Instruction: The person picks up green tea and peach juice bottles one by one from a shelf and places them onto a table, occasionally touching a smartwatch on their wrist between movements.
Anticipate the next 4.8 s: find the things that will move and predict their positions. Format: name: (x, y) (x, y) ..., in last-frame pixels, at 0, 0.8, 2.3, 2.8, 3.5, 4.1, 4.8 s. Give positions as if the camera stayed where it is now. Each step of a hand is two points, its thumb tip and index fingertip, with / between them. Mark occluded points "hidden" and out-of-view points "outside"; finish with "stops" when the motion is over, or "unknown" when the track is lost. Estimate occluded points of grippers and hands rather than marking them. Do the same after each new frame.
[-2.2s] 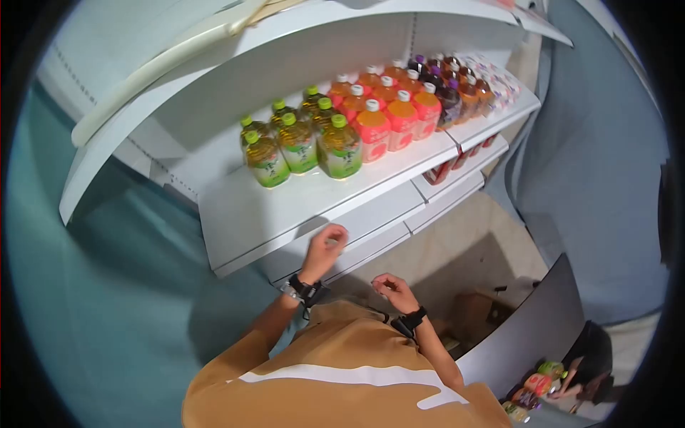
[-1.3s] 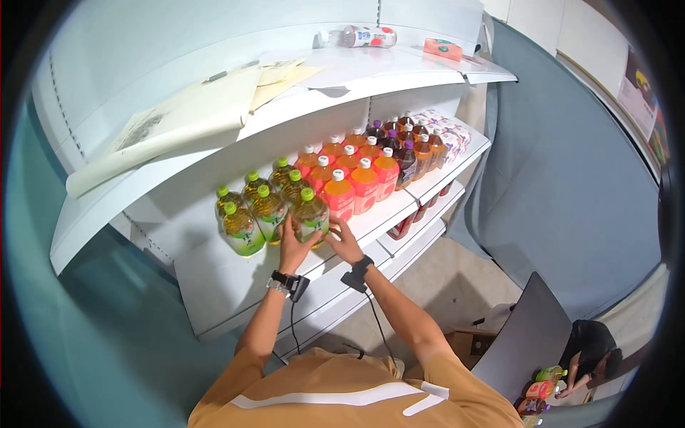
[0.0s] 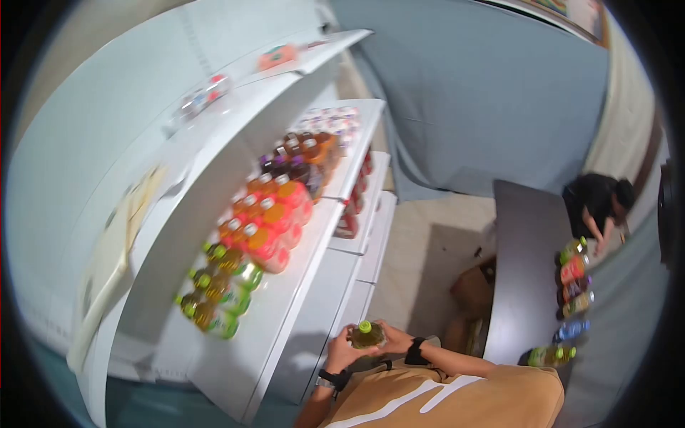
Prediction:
green tea bottle with green cap: (366, 336) (488, 341) (539, 358) (535, 364) stops
left hand: (375, 348)/(356, 328) (479, 350)/(495, 331) (532, 362)/(554, 348) (526, 365)/(553, 351) (491, 322)/(495, 320) (458, 286)/(458, 270) (326, 299)/(325, 297)
right hand: (370, 354)/(369, 325) (477, 356)/(491, 342) (532, 352)/(536, 371) (528, 358)/(537, 378) (498, 339)/(502, 337) (464, 311)/(464, 307) (352, 318)/(349, 316)

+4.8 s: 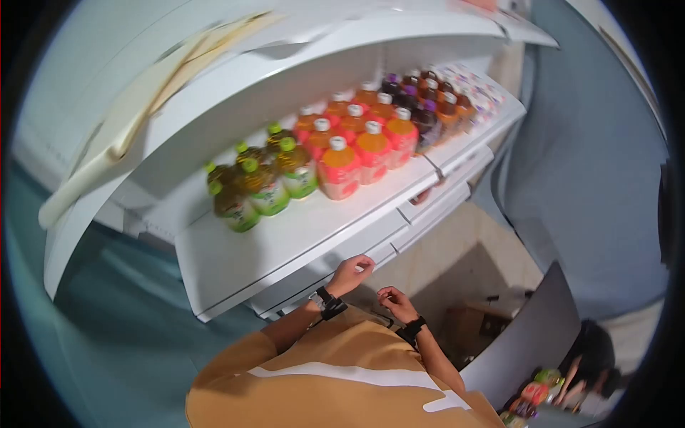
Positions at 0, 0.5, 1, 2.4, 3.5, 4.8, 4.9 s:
green tea bottle with green cap: (233, 208) (233, 208) (233, 207) (307, 220) (410, 260) (457, 408) (459, 406)
left hand: (372, 268)/(372, 265) (228, 223)/(207, 221) (237, 202)/(215, 198) (314, 224)/(300, 201) (415, 256)/(408, 238) (456, 406)/(464, 420) (458, 403)/(466, 417)
right hand: (380, 299)/(378, 295) (328, 265)/(323, 259) (370, 266)/(368, 263) (300, 245)/(306, 201) (420, 254)/(421, 242) (449, 407)/(460, 415) (451, 404)/(461, 413)

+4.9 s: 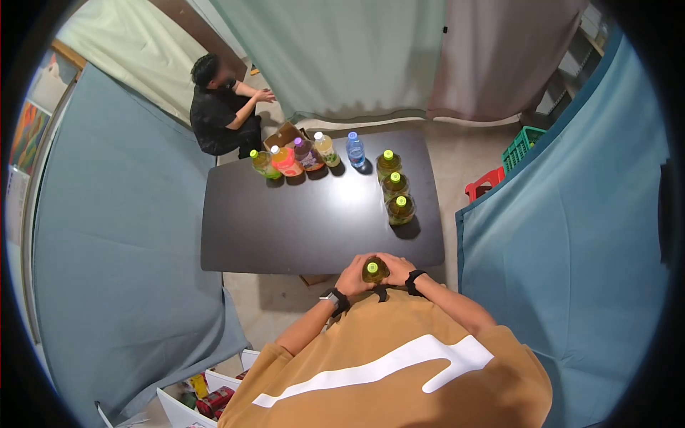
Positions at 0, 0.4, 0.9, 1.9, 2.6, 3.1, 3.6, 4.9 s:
green tea bottle with green cap: (375, 271) (356, 268) (354, 259) (363, 172) stops
left hand: (375, 284)/(374, 255) (354, 280)/(352, 253) (353, 270)/(346, 244) (357, 180)/(352, 156) (341, 292)/(343, 291) (353, 355)/(353, 351) (395, 415)/(389, 414) outside
right hand: (381, 282)/(376, 256) (362, 277)/(357, 252) (363, 267)/(356, 242) (373, 245)/(385, 222) (375, 271)/(374, 262) (357, 346)/(351, 341) (396, 427)/(394, 427) outside

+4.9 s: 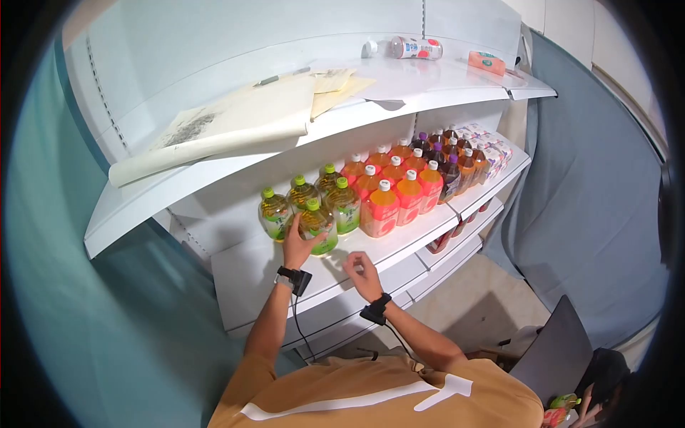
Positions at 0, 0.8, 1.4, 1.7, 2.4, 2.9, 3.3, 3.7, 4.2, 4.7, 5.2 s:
green tea bottle with green cap: (318, 227) (331, 256) (331, 257) (329, 258) (457, 321) (506, 380) (483, 413) (470, 415) (472, 414) outside outside
left hand: (325, 236)/(301, 213) (334, 245)/(326, 234) (332, 248)/(324, 236) (329, 249)/(321, 238) (473, 311)/(468, 302) (514, 387)/(522, 380) (490, 419)/(496, 419) (479, 419)/(489, 422) (486, 417)/(489, 416) outside outside
right hand: (344, 265)/(348, 260) (336, 240)/(333, 234) (338, 239)/(333, 234) (342, 243)/(336, 237) (469, 319)/(473, 309) (498, 383)/(514, 386) (481, 411)/(485, 425) (471, 413)/outside (476, 409)/outside outside outside

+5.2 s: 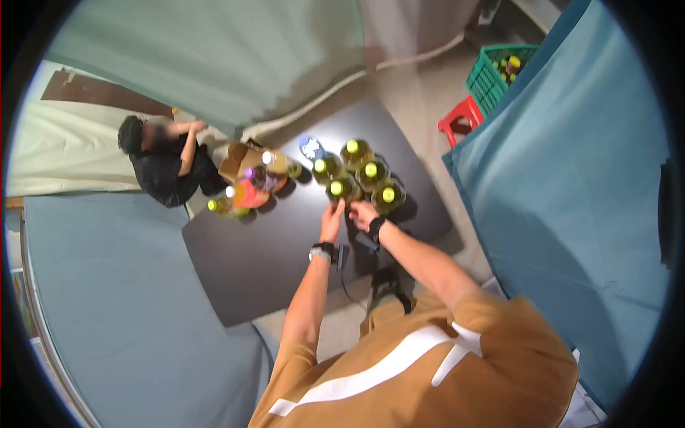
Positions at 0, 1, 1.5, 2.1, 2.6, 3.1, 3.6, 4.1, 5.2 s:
left hand: (341, 199)/(341, 196) (364, 319)/(366, 315) (403, 379)/(402, 374) (461, 425)/(457, 424) outside outside outside stops
right hand: (350, 203)/(347, 204) (349, 264)/(348, 265) (351, 365)/(355, 363) outside outside outside outside stops

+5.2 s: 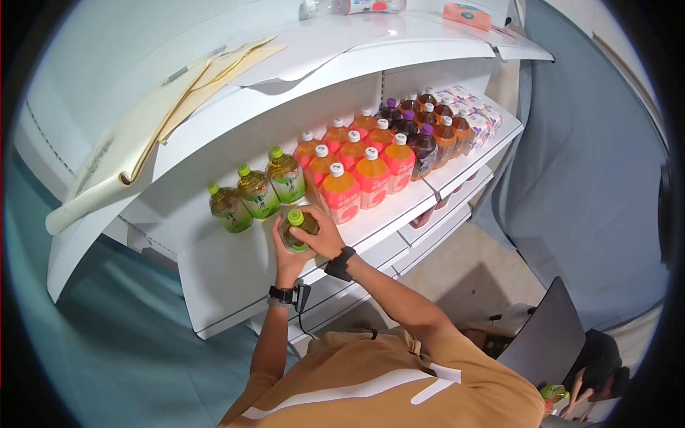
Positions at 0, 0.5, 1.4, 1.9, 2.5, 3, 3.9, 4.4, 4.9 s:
green tea bottle with green cap: (299, 230) (364, 262) (492, 378) (469, 411) (472, 425) outside stops
left hand: (319, 245)/(282, 216) (374, 287)/(365, 253) (478, 384)/(496, 381) (466, 410)/(474, 420) (472, 420)/outside outside (467, 408)/(472, 406) (469, 376)/(469, 373) (432, 317)/(430, 314)
right hand: (290, 235)/(295, 213) (369, 283)/(385, 250) (492, 382)/(503, 386) (473, 409)/(477, 424) outside outside outside (455, 401)/(452, 401) (462, 350)/(461, 348)

